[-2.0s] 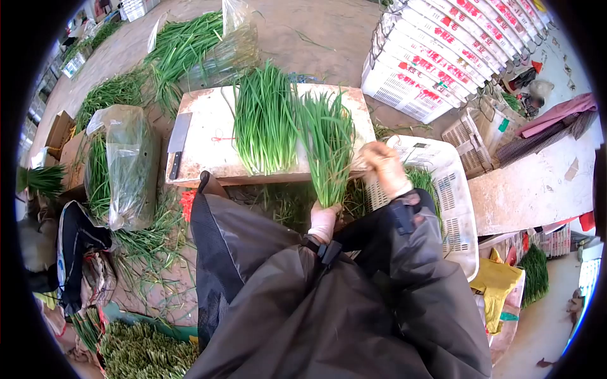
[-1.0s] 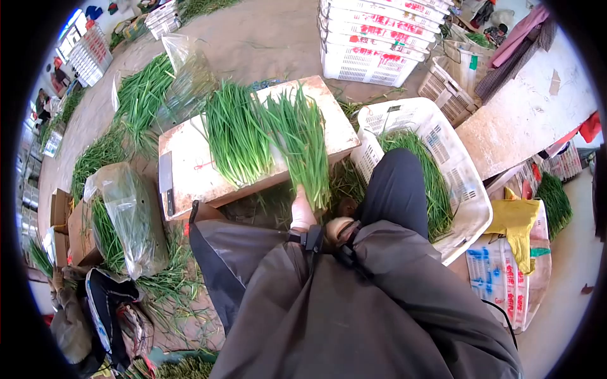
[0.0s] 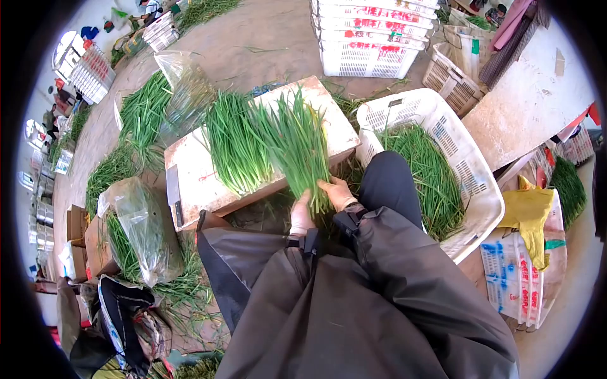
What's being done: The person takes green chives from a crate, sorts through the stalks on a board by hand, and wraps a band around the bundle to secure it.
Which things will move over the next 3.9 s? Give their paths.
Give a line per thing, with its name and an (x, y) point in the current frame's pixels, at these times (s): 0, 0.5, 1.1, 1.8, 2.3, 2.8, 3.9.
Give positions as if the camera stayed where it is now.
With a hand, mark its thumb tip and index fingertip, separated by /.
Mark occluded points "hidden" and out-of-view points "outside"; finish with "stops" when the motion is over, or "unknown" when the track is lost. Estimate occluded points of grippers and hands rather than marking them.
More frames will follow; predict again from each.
right hand: (318, 179)/(316, 179) (322, 179)/(323, 185) (322, 176)/(319, 178) (326, 181)/(323, 186) (319, 174)/(315, 178) (320, 171)/(326, 167) (315, 176)/(313, 169)

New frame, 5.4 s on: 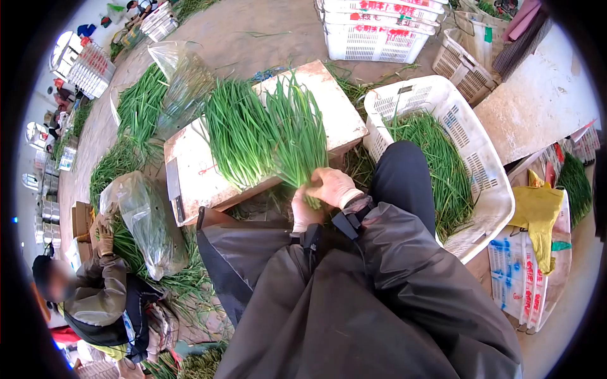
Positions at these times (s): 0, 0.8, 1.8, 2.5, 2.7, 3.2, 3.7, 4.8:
left hand: (304, 185)/(317, 178) (296, 183)/(317, 177) (314, 183)/(317, 179) (320, 183)/(322, 177) (319, 184)/(319, 178) (320, 185)/(322, 180) (314, 187)/(323, 179) (315, 184)/(323, 177)
right hand: (310, 188)/(317, 180) (344, 178)/(346, 180) (321, 177)/(322, 168) (320, 169)/(335, 170) (322, 160)/(328, 151) (337, 108)/(339, 110) (317, 179)/(322, 172) (323, 154)/(321, 157)

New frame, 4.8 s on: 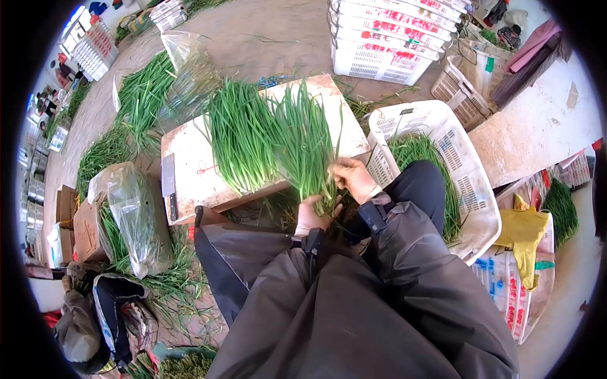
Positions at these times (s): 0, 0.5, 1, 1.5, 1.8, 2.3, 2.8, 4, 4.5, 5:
left hand: (318, 195)/(326, 189) (315, 189)/(321, 189) (322, 194)/(325, 189) (305, 186)/(309, 187) (306, 189)/(310, 191) (318, 195)/(319, 196) (324, 192)/(321, 190) (327, 196)/(328, 197) (328, 197)/(329, 193) (323, 191)/(331, 189)
right hand: (332, 167)/(330, 169) (332, 192)/(330, 182) (346, 173)/(348, 173) (352, 211)/(357, 210) (332, 190)/(333, 188) (348, 165)/(343, 168) (312, 182)/(321, 180) (320, 174)/(333, 165) (340, 154)/(342, 151) (330, 170)/(330, 167)

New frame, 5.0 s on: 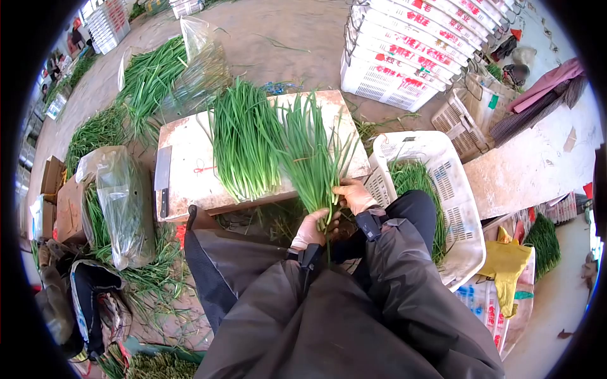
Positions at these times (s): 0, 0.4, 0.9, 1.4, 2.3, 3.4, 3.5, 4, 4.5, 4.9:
left hand: (323, 209)/(331, 208) (329, 211)/(332, 209) (329, 211)/(334, 208) (335, 210)/(334, 208) (338, 207)/(337, 206) (339, 205)/(337, 205) (338, 207)/(336, 207) (338, 208)/(333, 204) stops
right hand: (333, 189)/(332, 186) (337, 189)/(339, 184) (334, 201)/(340, 200) (313, 152)/(315, 149) (340, 120)/(340, 121) (373, 109)/(377, 104) (345, 129)/(346, 125) (327, 138)/(327, 136) (366, 130)/(364, 122) (317, 178)/(323, 159)

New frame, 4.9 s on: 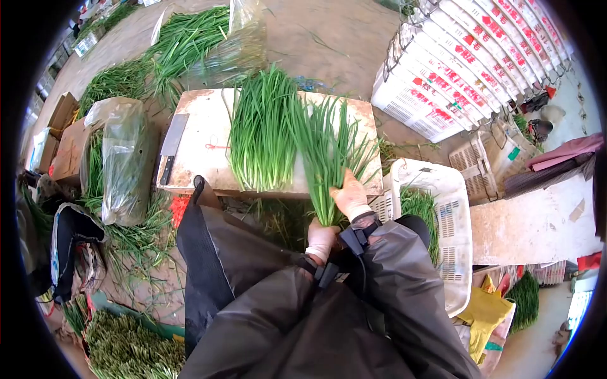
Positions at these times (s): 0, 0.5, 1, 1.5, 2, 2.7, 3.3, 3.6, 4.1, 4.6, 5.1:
bunch of green chives: (325, 156) (324, 159) (326, 158) (328, 161) (326, 160) (332, 163) (330, 154) (333, 155) (332, 158) (334, 161) (338, 160)
left hand: (337, 224)/(331, 218) (339, 223)/(337, 217) (340, 222)/(333, 217) (341, 222)/(335, 217) (337, 213)/(334, 214) (330, 211)/(332, 210) (332, 212)/(326, 207) (336, 215)/(324, 211) (332, 212)/(326, 209) (318, 208)/(324, 208) (325, 211)/(324, 205)
right hand: (330, 187)/(341, 170) (333, 182)/(341, 154) (341, 171)/(344, 168) (371, 164)/(373, 150) (355, 176)/(357, 175) (378, 184)/(374, 183) (316, 206)/(311, 194) (319, 188)/(321, 186) (428, 133)/(428, 125) (337, 193)/(345, 194) (339, 210)/(350, 208)

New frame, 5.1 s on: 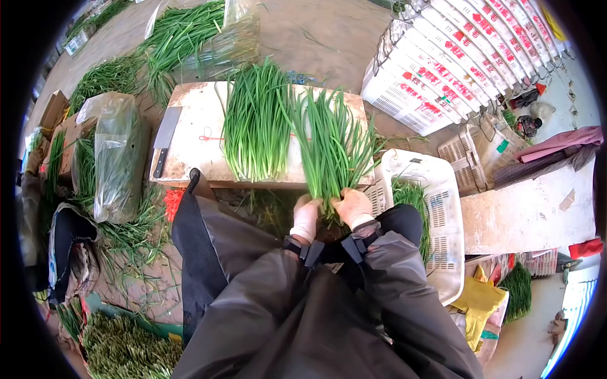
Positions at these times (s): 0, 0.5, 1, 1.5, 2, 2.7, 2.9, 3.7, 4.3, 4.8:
bunch of green chives: (331, 150) (331, 148) (333, 147) (330, 153) (337, 151) (328, 154) (333, 152) (327, 157) (325, 168) (320, 168)
left hand: (319, 199)/(318, 195) (311, 199)/(310, 193) (330, 187)/(323, 184) (302, 192)/(299, 187) (327, 194)/(323, 195) (308, 191)/(309, 191) (316, 195)/(317, 195) (310, 196)/(323, 200) (306, 209)/(314, 209) (303, 209)/(311, 209)
right hand: (333, 198)/(343, 197) (336, 196)/(337, 196) (352, 191)/(368, 184) (340, 200)/(341, 197) (334, 199)/(331, 198) (365, 188)/(367, 182) (363, 191)/(381, 179) (324, 212)/(326, 200) (327, 200)/(328, 193) (360, 175)/(357, 174)

